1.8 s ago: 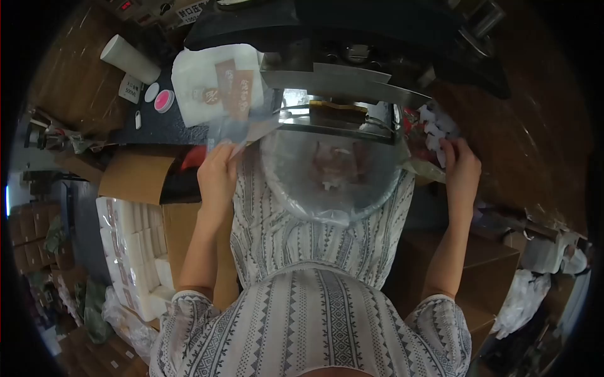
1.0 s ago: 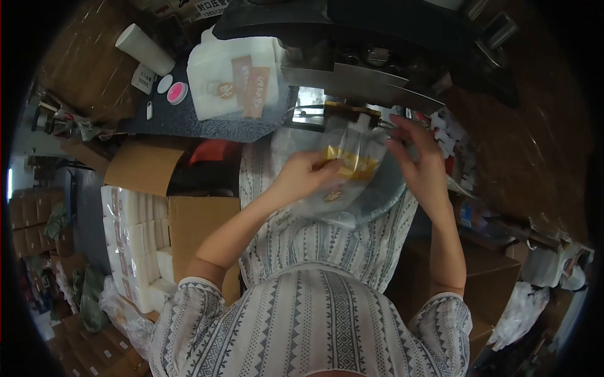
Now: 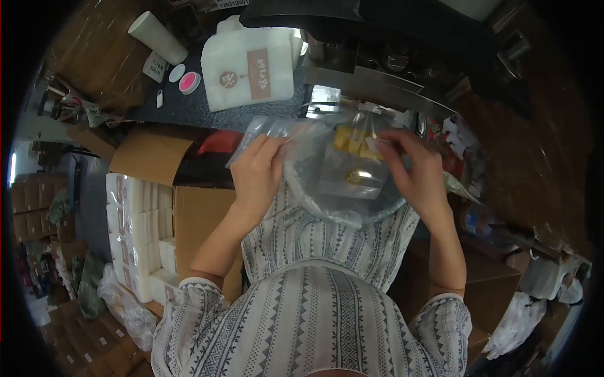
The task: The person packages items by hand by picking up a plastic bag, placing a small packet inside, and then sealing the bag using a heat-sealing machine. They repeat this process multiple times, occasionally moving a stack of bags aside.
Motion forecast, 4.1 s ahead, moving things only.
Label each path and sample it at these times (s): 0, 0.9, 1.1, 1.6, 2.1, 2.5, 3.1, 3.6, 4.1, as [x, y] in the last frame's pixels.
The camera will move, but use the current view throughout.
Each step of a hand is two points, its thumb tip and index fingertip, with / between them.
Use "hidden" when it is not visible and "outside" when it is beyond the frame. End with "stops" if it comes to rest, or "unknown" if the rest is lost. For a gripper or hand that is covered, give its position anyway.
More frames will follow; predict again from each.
clear printed plastic pouch: [272, 138] [359, 157] [359, 157] hidden hidden hidden hidden hidden hidden
clear printed plastic pouch: [247, 74] [247, 72] [253, 96] [314, 159] [361, 161] [357, 159] hidden hidden hidden
clear printed plastic pouch: hidden hidden hidden [252, 77] [252, 77] [259, 116] [328, 164] [358, 159] [357, 159]
clear printed plastic pouch: hidden hidden hidden hidden hidden [248, 74] [248, 74] [248, 74] [261, 121]
white plastic spout: hidden hidden [451, 158] [349, 154] hidden hidden hidden hidden hidden
white plastic spout: hidden hidden hidden hidden hidden [430, 144] [358, 145] hidden hidden
left hand: [282, 147]/[284, 142] [291, 107]/[271, 87] [280, 135]/[273, 110] [308, 161]/[316, 154] [354, 126]/[354, 134] [262, 134]/[257, 126] [313, 170]/[314, 166] [347, 131]/[341, 134] [269, 140]/[264, 135]
right hand: [385, 149]/[382, 137] [447, 154]/[449, 147] [449, 159]/[454, 151] [363, 157]/[359, 140] [439, 136]/[442, 122] [437, 156]/[436, 146] [366, 151]/[361, 132] [451, 157]/[453, 148] [408, 150]/[409, 136]

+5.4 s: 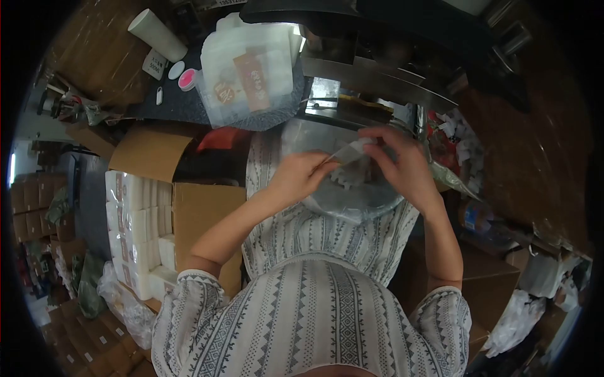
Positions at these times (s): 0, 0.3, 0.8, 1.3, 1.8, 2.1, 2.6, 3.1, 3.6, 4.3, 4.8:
clear printed plastic pouch: [334, 158] [358, 155] [357, 154] hidden hidden hidden hidden hidden hidden hidden hidden
clear printed plastic pouch: [245, 87] [245, 87] [251, 112] [321, 153] [355, 153] [357, 153] hidden hidden hidden hidden hidden
clear printed plastic pouch: hidden hidden [243, 81] [243, 81] [243, 81] [255, 103] [302, 137] [333, 155] [357, 154] [356, 153] hidden
clear printed plastic pouch: hidden hidden hidden hidden hidden [248, 70] [248, 70] [248, 70] [248, 70] [259, 110] [316, 153]
white plastic spout: hidden hidden [445, 136] [357, 149] hidden hidden hidden hidden hidden hidden hidden
white plastic spout: hidden hidden hidden hidden hidden hidden [369, 126] [373, 142] hidden hidden hidden
left hand: [329, 166]/[332, 158] [359, 122]/[359, 130] [268, 130]/[262, 116] [315, 158]/[313, 155] [338, 118]/[333, 118] [282, 124]/[273, 108] [294, 145]/[296, 138] [333, 164]/[329, 159] [356, 123]/[356, 130] [263, 128]/[260, 120] [307, 155]/[308, 149]
right hand: [366, 153]/[363, 139] [420, 145]/[423, 127] [446, 141]/[448, 125] [366, 151]/[362, 134] [446, 138]/[452, 125] [445, 147]/[445, 136] [367, 133]/[381, 129] [380, 147]/[386, 143] [414, 145]/[419, 134] [447, 145]/[444, 134] [365, 150]/[369, 128]

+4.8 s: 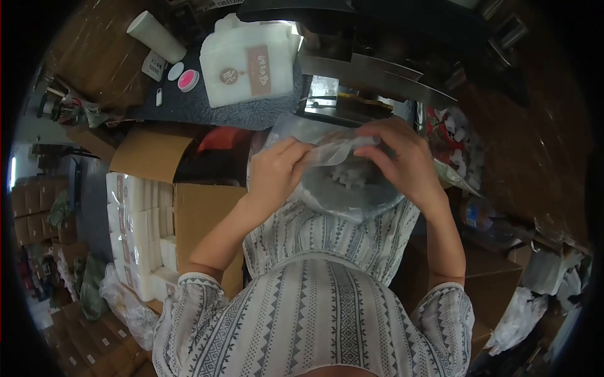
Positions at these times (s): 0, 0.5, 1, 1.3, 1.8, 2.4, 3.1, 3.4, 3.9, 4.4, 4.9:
clear printed plastic pouch: [315, 151] [355, 155] [355, 150] hidden hidden hidden hidden hidden hidden hidden hidden
clear printed plastic pouch: [247, 72] [247, 72] [264, 111] [282, 133] [357, 153] [355, 151] hidden hidden hidden hidden hidden
clear printed plastic pouch: hidden hidden hidden [257, 101] [257, 101] [258, 116] [330, 159] [344, 154] [359, 153] [358, 153] hidden
clear printed plastic pouch: hidden hidden [247, 69] [247, 69] [247, 69] [247, 69] [247, 69] [247, 69] [247, 69] [255, 110] [345, 162]
white plastic spout: hidden hidden [443, 139] [358, 134] hidden hidden hidden hidden hidden hidden hidden
white plastic spout: hidden hidden hidden hidden hidden [440, 132] [360, 145] [386, 144] hidden hidden hidden
white plastic spout: hidden hidden hidden hidden hidden hidden hidden hidden hidden [428, 132] [366, 129]
left hand: [307, 153]/[307, 148] [349, 126]/[346, 133] [262, 131]/[263, 127] [283, 145]/[283, 136] [352, 121]/[355, 128] [264, 133]/[264, 122] [330, 163]/[325, 161] [332, 154]/[331, 148] [358, 117]/[359, 127] [272, 127]/[266, 116] [333, 161]/[333, 157]
right hand: [364, 147]/[368, 126] [445, 150]/[449, 140] [437, 143]/[443, 132] [363, 142]/[364, 124] [428, 137]/[436, 120] [448, 145]/[447, 135] [368, 148]/[364, 135] [396, 147]/[392, 135] [422, 137]/[426, 124] [427, 140]/[428, 129] [376, 140]/[372, 118]

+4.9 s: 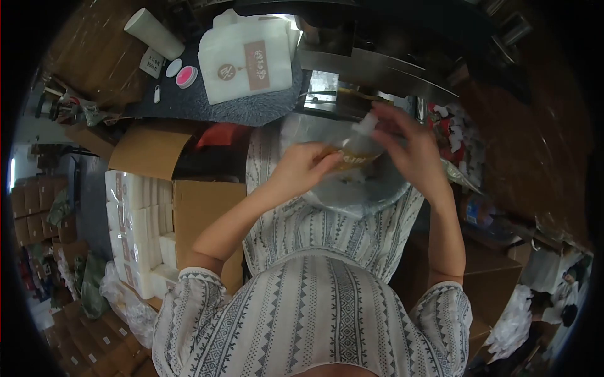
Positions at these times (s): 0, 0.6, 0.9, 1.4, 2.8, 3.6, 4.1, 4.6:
clear printed plastic pouch: [345, 158] [357, 149] [357, 149] hidden hidden hidden hidden hidden
clear printed plastic pouch: [245, 67] [254, 72] [258, 113] [328, 155] [344, 165] [356, 146] hidden hidden
clear printed plastic pouch: hidden hidden hidden hidden [255, 75] [271, 111] [327, 154] [356, 146]
white plastic spout: hidden hidden hidden [365, 142] [367, 111] hidden hidden hidden
white plastic spout: hidden hidden hidden hidden hidden [417, 129] [363, 140] hidden
left hand: [333, 157]/[333, 153] [278, 100]/[267, 85] [256, 131]/[255, 124] [321, 155]/[322, 150] [344, 146]/[343, 144] [264, 132]/[263, 124] [319, 159]/[320, 153] [327, 105]/[321, 97]
right hand: [377, 135]/[373, 114] [450, 140]/[453, 132] [457, 144]/[457, 140] [375, 148]/[366, 130] [387, 126]/[390, 108] [426, 134]/[422, 123] [368, 138]/[369, 125] [447, 138]/[449, 131]

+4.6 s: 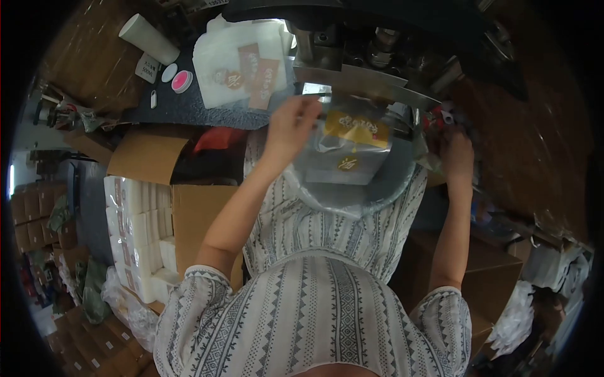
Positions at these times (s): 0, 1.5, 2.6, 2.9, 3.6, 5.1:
clear printed plastic pouch: [253, 82] [353, 150] hidden hidden hidden hidden
clear printed plastic pouch: hidden [239, 73] [351, 161] [352, 147] hidden hidden
clear printed plastic pouch: hidden hidden [244, 74] [244, 74] [304, 145] hidden
left hand: [322, 107]/[315, 99] [334, 111]/[326, 110] [342, 144]/[342, 143] [324, 103]/[313, 100] [303, 156]/[304, 151] [263, 69]/[246, 50]
right hand: [443, 137]/[446, 130] [443, 126]/[444, 115] [404, 130]/[405, 109] [450, 142]/[454, 133] [358, 144]/[353, 128] [438, 141]/[447, 138]

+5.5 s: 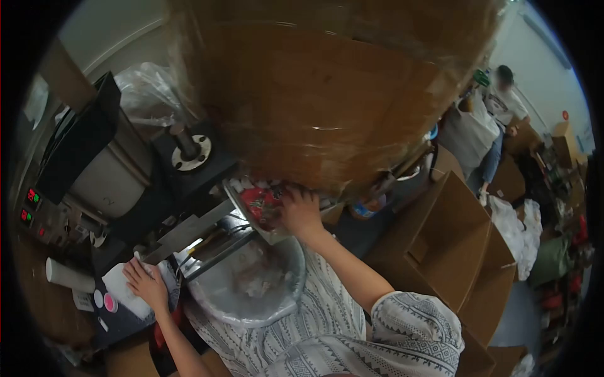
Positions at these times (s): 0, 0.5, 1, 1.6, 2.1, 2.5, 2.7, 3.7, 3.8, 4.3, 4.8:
clear printed plastic pouch: [138, 285] [138, 285] [142, 282] [152, 290] [187, 292] [233, 303] [234, 296] [244, 302] [244, 303] [230, 276] [230, 275]
clear printed plastic pouch: hidden hidden hidden hidden [143, 284] [143, 284] [143, 284] [143, 284] [143, 284] [143, 284] [160, 297]
left hand: [150, 265]/[130, 257] [151, 268]/[133, 259] [157, 281]/[141, 271] [177, 300]/[161, 288] [188, 316]/[182, 310] [225, 307]/[223, 302] [219, 304]/[217, 302] [242, 309]/[243, 305] [241, 307]/[246, 307] [213, 268]/[221, 269] [174, 305]/[163, 297]
right hand: [279, 211]/[284, 199] [281, 210]/[283, 198] [278, 214]/[278, 197] [281, 210]/[281, 198] [227, 272]/[222, 261] [230, 297]/[226, 289] [236, 278]/[235, 268] [239, 290]/[225, 274] [236, 287]/[223, 270] [264, 225]/[259, 211] [284, 207]/[285, 200]

